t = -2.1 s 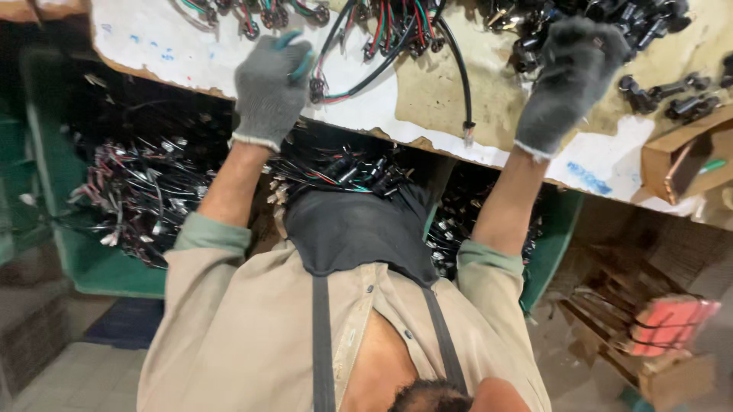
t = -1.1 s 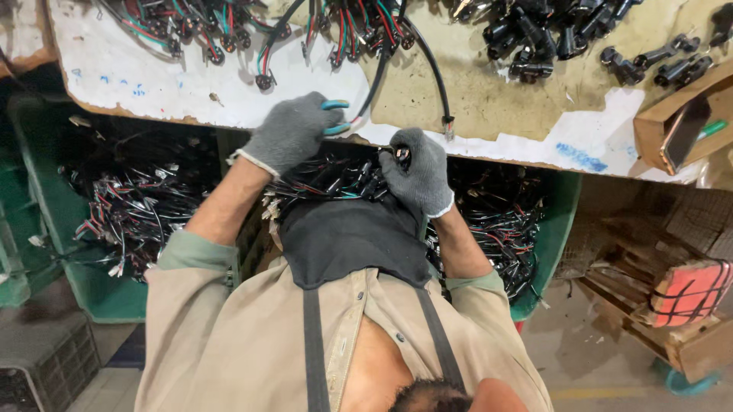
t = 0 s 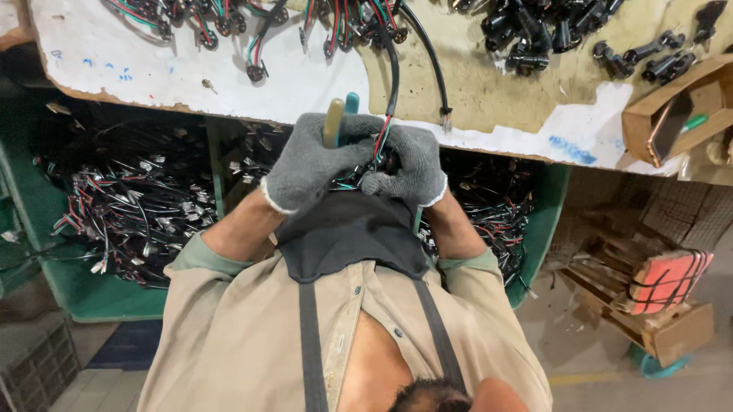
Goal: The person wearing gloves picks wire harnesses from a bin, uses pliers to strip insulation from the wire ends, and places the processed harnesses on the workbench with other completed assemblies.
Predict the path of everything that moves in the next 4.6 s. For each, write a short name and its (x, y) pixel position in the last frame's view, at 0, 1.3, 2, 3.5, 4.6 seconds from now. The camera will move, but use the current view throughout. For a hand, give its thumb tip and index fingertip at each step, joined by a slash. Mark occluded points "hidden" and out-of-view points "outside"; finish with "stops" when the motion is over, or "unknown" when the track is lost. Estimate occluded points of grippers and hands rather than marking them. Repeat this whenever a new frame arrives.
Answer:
teal-handled pliers: (341, 120) (226, 57) (311, 93) (338, 44) (258, 77)
black cable with colored wires: hidden (271, 11) (332, 37) (312, 179) hidden
left hand: (371, 153)/(381, 130) (273, 89)/(251, 79) (305, 111)/(315, 98) (348, 52)/(346, 47) (313, 114)/(314, 85)
right hand: (361, 189)/(361, 125) (421, 103)/(420, 94) (506, 33)/(512, 20) (348, 218)/(349, 188) (361, 121)/(380, 109)

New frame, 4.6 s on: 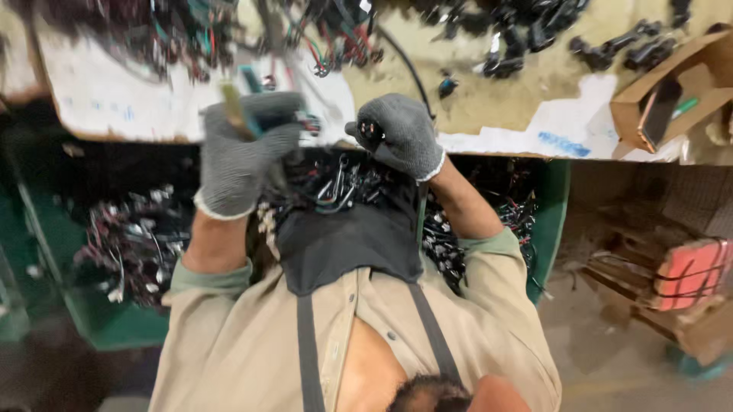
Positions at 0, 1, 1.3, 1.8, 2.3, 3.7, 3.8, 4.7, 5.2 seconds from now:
teal-handled pliers: (244, 103) (210, 133) (323, 211) (374, 223) (263, 106) (305, 115) (281, 108) (336, 138) (327, 231)
black cable with colored wires: (286, 69) (319, 83) (303, 105) (304, 94) hidden hidden hidden hidden hidden
black ignition switch barrel: (369, 130) (356, 173) hidden hidden hidden hidden hidden hidden hidden
black cable with colored wires: hidden (257, 78) (257, 78) (257, 78) (259, 66) (304, 57) (302, 64) (374, 97) (345, 133)
black ignition switch barrel: hidden hidden hidden hidden hidden (423, 118) (412, 131) (379, 167) hidden
left hand: (298, 131)/(298, 105) (278, 141)/(284, 168) (366, 205)/(358, 208) (392, 218)/(388, 201) (278, 110)/(269, 117) (308, 120)/(308, 109) (313, 123)/(309, 100) (364, 160)/(370, 134) (383, 238)/(381, 231)
right hand: (348, 135)/(365, 121) (336, 190)/(335, 156) (338, 199)/(330, 180) (350, 177)/(346, 163) (382, 162)/(369, 154) (389, 106)/(411, 98) (375, 125)/(404, 116) (353, 197)/(350, 145) (344, 206)/(347, 186)

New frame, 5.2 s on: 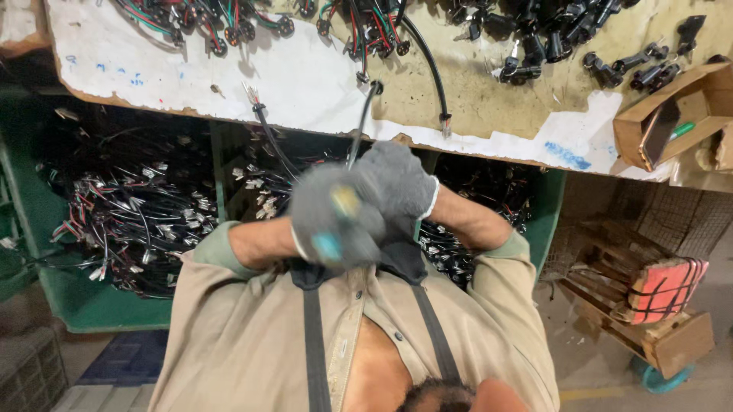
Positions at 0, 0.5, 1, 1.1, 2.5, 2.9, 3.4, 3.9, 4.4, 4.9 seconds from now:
teal-handled pliers: (337, 222) (342, 74) (340, 57) (339, 63) (349, 133) (289, 166) (359, 15) (375, 4) (315, 85) (325, 83)
black cable with colored wires: hidden hidden (344, 21) (342, 17) (389, 90) (343, 108) hidden hidden hidden hidden
black ignition switch barrel: (519, 74) (519, 74) (511, 74) (530, 74) (397, 160) hidden hidden hidden hidden hidden
black ignition switch barrel: hidden hidden hidden hidden hidden hidden hidden (490, 19) (510, 80) (427, 98)
left hand: (393, 233)/(392, 226) (354, 76)/(345, 71) (344, 77)/(338, 70) (346, 71)/(345, 56) (384, 155)/(393, 131) (353, 183)/(355, 188) (378, 23)/(359, 27) (399, 16)/(370, 28) (327, 93)/(323, 86) (319, 88)/(322, 77)
right hand: (350, 199)/(354, 179) (417, 130)/(417, 121) (507, 81)/(516, 68) (510, 80)/(528, 66) (370, 178)/(374, 136) (348, 185)/(356, 170) (347, 199)/(351, 177) (478, 20)/outside (481, 58)/(495, 57) (408, 95)/(423, 87)

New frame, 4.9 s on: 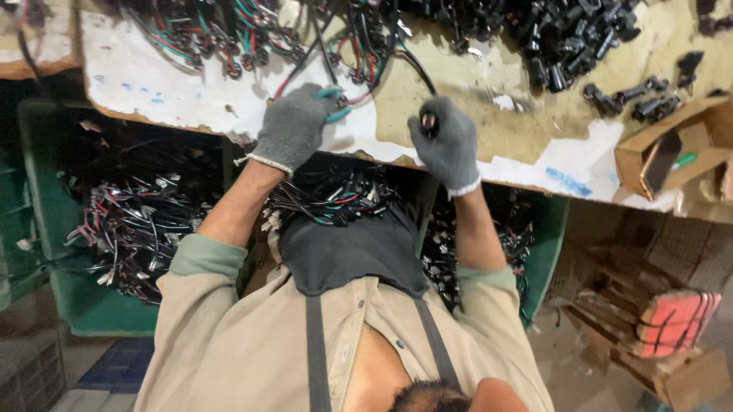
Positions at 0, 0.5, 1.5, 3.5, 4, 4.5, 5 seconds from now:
teal-handled pliers: (333, 104) (309, 97) (341, 164) (314, 104) (288, 93) (353, 141) (374, 305)
black cable with colored wires: (322, 51) (318, 47) (378, 122) hidden hidden hidden hidden
black ignition switch barrel: (429, 121) (415, 163) (381, 187) hidden hidden hidden hidden
black cable with colored wires: hidden hidden hidden (358, 60) (359, 58) (394, 99) (313, 135)
black ignition switch barrel: hidden hidden hidden hidden (470, 66) (384, 173) hidden
left hand: (327, 109)/(331, 99) (317, 111)/(307, 99) (365, 182)/(376, 156) (307, 121)/(317, 109) (320, 121)/(322, 96) (371, 157)/(376, 136) (390, 277)/(396, 246)
right hand: (412, 118)/(426, 112) (395, 159)/(409, 156) (356, 210)/(355, 160) outside (482, 60)/(464, 47) (356, 189)/(363, 142) (345, 214)/(340, 192)

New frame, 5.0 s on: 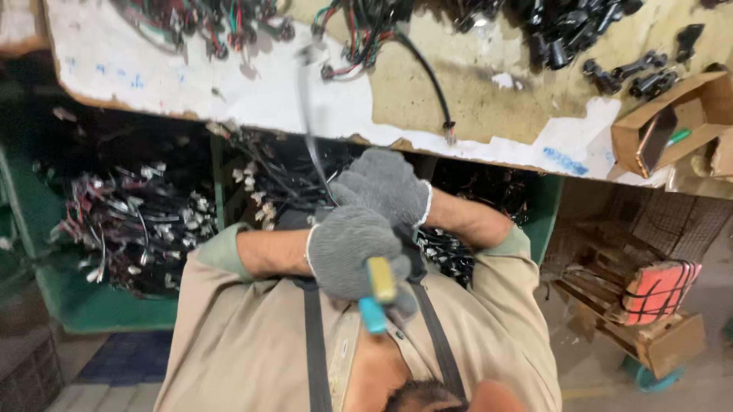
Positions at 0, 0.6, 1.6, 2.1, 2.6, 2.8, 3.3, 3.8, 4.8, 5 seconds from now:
teal-handled pliers: (377, 293) (329, 62) (354, 71) (344, 53) (333, 88) (331, 88) (357, 134) (292, 173) (307, 82) (315, 79)
black cable with colored wires: hidden (375, 34) (382, 37) (377, 38) (396, 64) (389, 65) (414, 100) (394, 142) hidden hidden
black ignition switch barrel: hidden hidden (411, 150) (402, 144) (403, 158) (409, 161) (390, 174) hidden hidden hidden
left hand: (391, 265)/(397, 233) (338, 92)/(326, 73) (348, 86)/(348, 74) (342, 74)/(346, 64) (343, 104)/(349, 87) (331, 105)/(335, 93) (375, 164)/(384, 136) (332, 198)/(341, 187) (321, 93)/(316, 85) (331, 109)/(319, 90)
right hand: (343, 202)/(337, 179) outside (396, 143)/(405, 141) (381, 139)/(397, 132) (378, 161)/(399, 150) (382, 158)/(405, 154) (363, 191)/(383, 150) (351, 188)/(360, 177) unknown

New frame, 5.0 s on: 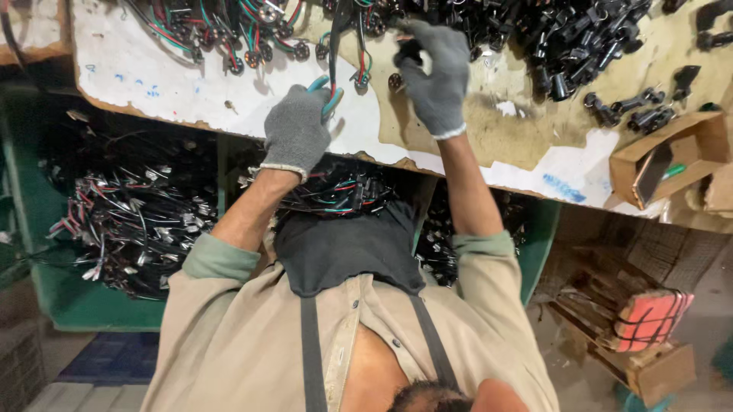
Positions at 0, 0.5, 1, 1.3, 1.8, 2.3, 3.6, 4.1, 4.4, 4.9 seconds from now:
teal-handled pliers: (325, 95) (305, 119) (301, 155) (317, 222) (377, 61) (328, 89) (334, 145) (343, 166) (230, 166) (378, 102)
black cable with colored wires: (336, 40) (348, 78) (372, 116) (350, 132) hidden hidden hidden hidden hidden hidden
black ignition switch barrel: (408, 50) (392, 163) (376, 185) hidden hidden hidden hidden hidden hidden hidden
black cable with colored wires: hidden hidden hidden hidden hidden (337, 42) (365, 99) (370, 123) (374, 125) hidden
black ignition switch barrel: hidden hidden hidden hidden hidden hidden (380, 175) (386, 197) (374, 198) hidden
left hand: (339, 124)/(328, 106) (339, 151)/(345, 123) (351, 191)/(353, 168) (370, 266)/(383, 235) (390, 73)/(367, 72) (329, 108)/(327, 95) (369, 164)/(364, 150) (370, 190)/(368, 176) (315, 189)/(312, 178) (396, 119)/(379, 88)
right hand: (400, 52)/(409, 30) (369, 163)/(384, 146) (354, 206)/(360, 173) (350, 231)/(347, 194) (346, 238)/(356, 208) (408, 2)/(424, 5) (359, 188)/(368, 156) (364, 217)/(371, 171) (350, 207)/(366, 180) (352, 241)/(352, 205)

